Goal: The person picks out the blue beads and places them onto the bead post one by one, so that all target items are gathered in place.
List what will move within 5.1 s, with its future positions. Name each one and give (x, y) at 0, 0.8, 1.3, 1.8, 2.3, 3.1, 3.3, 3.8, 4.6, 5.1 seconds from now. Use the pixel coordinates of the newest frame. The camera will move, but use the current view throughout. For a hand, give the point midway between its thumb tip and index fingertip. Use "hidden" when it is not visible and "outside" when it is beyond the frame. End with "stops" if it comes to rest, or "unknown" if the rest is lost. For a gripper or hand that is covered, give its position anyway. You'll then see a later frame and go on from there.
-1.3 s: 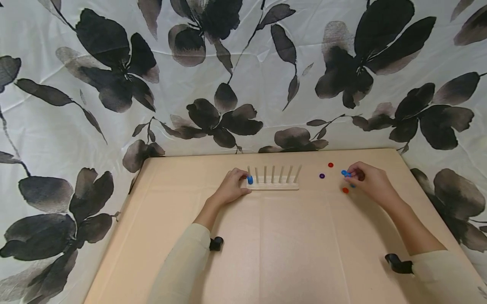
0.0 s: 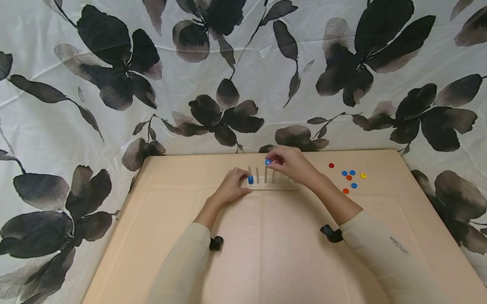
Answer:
blue bead: (267, 162) (250, 161) (250, 160) (252, 168) stops
blue bead: (354, 186) (354, 186) (354, 186) (354, 186) (354, 186) (354, 186) (354, 186) (354, 186) (357, 159) (356, 159)
left hand: (250, 184) (251, 178) (252, 176) stops
right hand: (266, 164) (249, 161) (251, 160) (254, 159) (272, 153) (327, 156) (338, 161) (350, 169) (349, 169) (347, 164)

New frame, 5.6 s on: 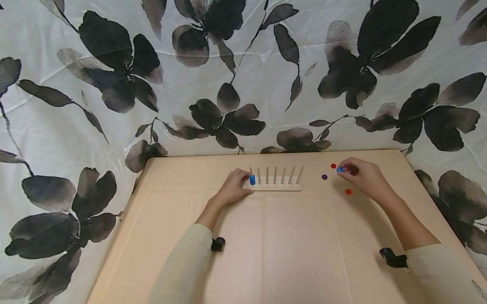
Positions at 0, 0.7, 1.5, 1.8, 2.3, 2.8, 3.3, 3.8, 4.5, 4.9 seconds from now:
blue bead: (340, 170) (301, 158) (266, 157) (257, 160) (251, 164) (251, 166) (252, 173) stops
right hand: (340, 172) (301, 161) (264, 159) (255, 160) (249, 165) (250, 166) (254, 164) (276, 158) (325, 164) (340, 169)

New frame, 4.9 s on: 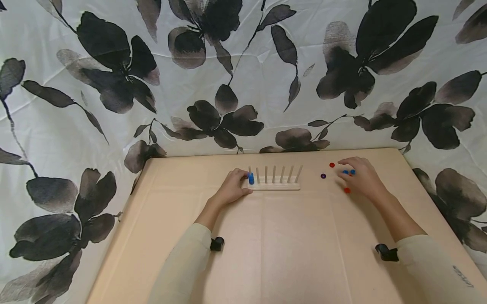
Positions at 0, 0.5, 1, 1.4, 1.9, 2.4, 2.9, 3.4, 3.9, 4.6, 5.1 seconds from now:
blue bead: (345, 171) (345, 171) (345, 171) (345, 171) (342, 172) (333, 169) (319, 165) (299, 159) (271, 159) (251, 164) (249, 168)
right hand: (339, 170) (344, 172) (344, 172) (344, 173) (341, 173) (332, 170) (318, 166) (297, 160) (269, 161) (248, 165) (246, 169)

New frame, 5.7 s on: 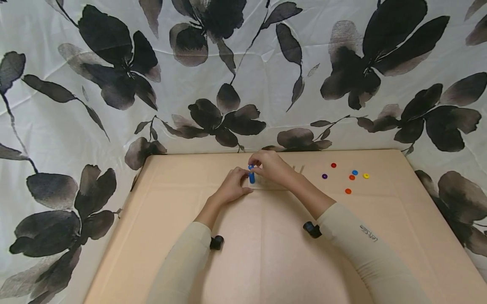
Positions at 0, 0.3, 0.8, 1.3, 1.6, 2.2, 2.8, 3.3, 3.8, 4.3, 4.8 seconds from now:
blue bead: (355, 172) (355, 172) (355, 172) (355, 172) (355, 173) (355, 175) (355, 176) (355, 176) (357, 175) (348, 171) (328, 167)
right hand: (249, 168) (251, 166) (266, 164) (293, 166) (315, 168) (352, 171) (356, 176) (355, 178) (357, 176) (348, 173) (327, 170)

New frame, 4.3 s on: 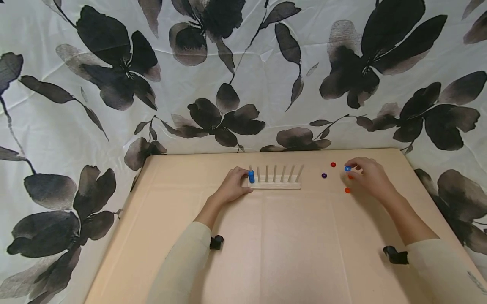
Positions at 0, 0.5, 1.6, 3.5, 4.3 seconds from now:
blue bead: (348, 168) (328, 165) (269, 164) (250, 168) (250, 172)
right hand: (347, 170) (327, 167) (267, 166) (248, 170) unknown

